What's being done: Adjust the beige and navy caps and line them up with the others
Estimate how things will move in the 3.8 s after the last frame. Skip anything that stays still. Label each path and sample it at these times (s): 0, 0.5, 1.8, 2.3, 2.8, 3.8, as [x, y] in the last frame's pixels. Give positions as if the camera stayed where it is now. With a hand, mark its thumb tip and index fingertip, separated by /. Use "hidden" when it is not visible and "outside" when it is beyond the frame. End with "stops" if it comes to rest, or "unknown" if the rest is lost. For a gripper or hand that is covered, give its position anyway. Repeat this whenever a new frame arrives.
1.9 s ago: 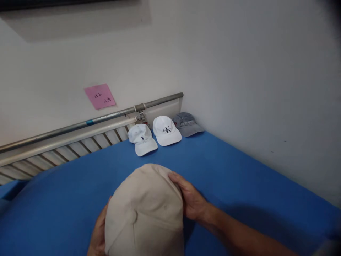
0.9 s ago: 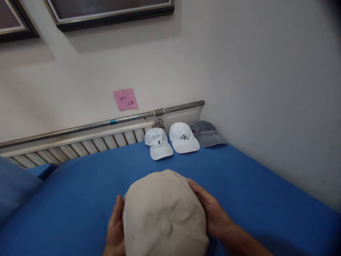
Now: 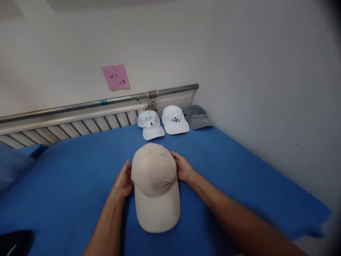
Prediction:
beige baseball cap: [156, 186] [156, 187] [154, 173] [151, 172] [147, 174] [115, 179]
left hand: [132, 159]/[139, 162] [134, 162]/[138, 167] [135, 160]/[136, 163] [133, 160]/[129, 152] [128, 159]/[123, 149] [135, 160]/[139, 158]
right hand: [169, 152]/[166, 155] [171, 155]/[169, 157] [172, 151]/[171, 150] [171, 156]/[167, 150] [168, 157]/[163, 151] [172, 155]/[161, 148]

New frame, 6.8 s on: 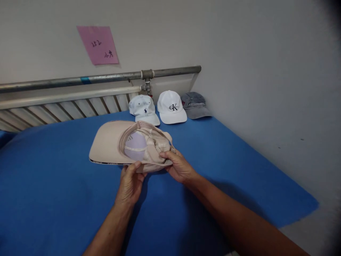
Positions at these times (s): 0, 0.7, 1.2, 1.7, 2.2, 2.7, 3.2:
beige baseball cap: [132, 146] [132, 145] [140, 147] [129, 143] [129, 144] [131, 144] [134, 145]
left hand: [142, 159]/[140, 151] [142, 161]/[140, 159] [147, 165]/[147, 159] [144, 161]/[139, 159] [141, 160]/[135, 155] [142, 166]/[134, 159] [142, 166]/[135, 163]
right hand: [159, 154]/[157, 144] [158, 159]/[158, 145] [154, 169]/[154, 159] [160, 156]/[161, 148] [158, 157]/[158, 149] [163, 148]/[164, 142] [167, 150]/[168, 145]

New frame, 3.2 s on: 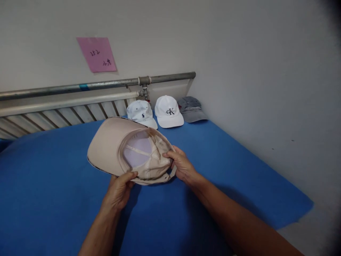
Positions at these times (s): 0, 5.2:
beige baseball cap: [132, 150] [108, 181]
right hand: [164, 154]/[165, 148] [148, 168]/[148, 171]

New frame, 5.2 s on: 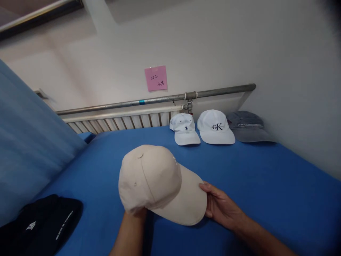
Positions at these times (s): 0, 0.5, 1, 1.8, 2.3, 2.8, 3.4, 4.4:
beige baseball cap: [159, 183] [151, 209] [170, 171] [173, 171] [177, 165] [183, 155] [157, 129] [162, 130]
right hand: [198, 183]/[195, 186] [199, 207]/[183, 200] [199, 177]/[197, 177] [198, 181]/[194, 176] [198, 179]/[198, 175] [200, 175]/[198, 173] [200, 174]/[194, 172] [192, 190]/[187, 184]

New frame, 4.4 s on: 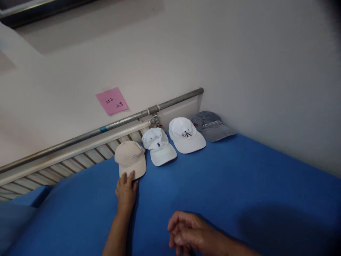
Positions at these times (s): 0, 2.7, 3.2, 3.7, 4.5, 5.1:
navy baseball cap: outside outside outside [108, 226] [162, 240] [163, 214]
right hand: [176, 240]/[170, 230] outside/[168, 243] outside/[169, 249] [178, 248]/[171, 228] [190, 227]/[186, 208] outside

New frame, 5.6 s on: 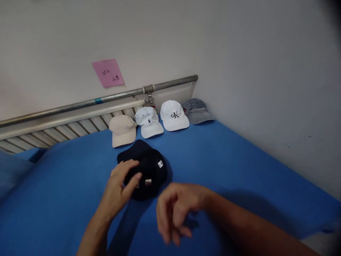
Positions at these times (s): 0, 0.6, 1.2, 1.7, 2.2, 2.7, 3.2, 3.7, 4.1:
navy baseball cap: [145, 169] [141, 167] [136, 168] [136, 169] [134, 171] [136, 169] [126, 170] [133, 167] [134, 167]
left hand: [135, 175]/[137, 163] [136, 181]/[138, 181] [138, 183]/[140, 178] [141, 184]/[141, 179] [138, 187]/[138, 183] [136, 183]/[137, 179] [128, 175]/[130, 174] [134, 173]/[134, 173] [135, 173]/[135, 173]
right hand: [170, 216]/[164, 217] [162, 188]/[151, 182] [156, 172]/[154, 162] [153, 178]/[149, 178] [165, 203]/[156, 214] [171, 219]/[164, 224] [140, 170]/[142, 171] [145, 173]/[146, 173] [146, 175]/[147, 175]

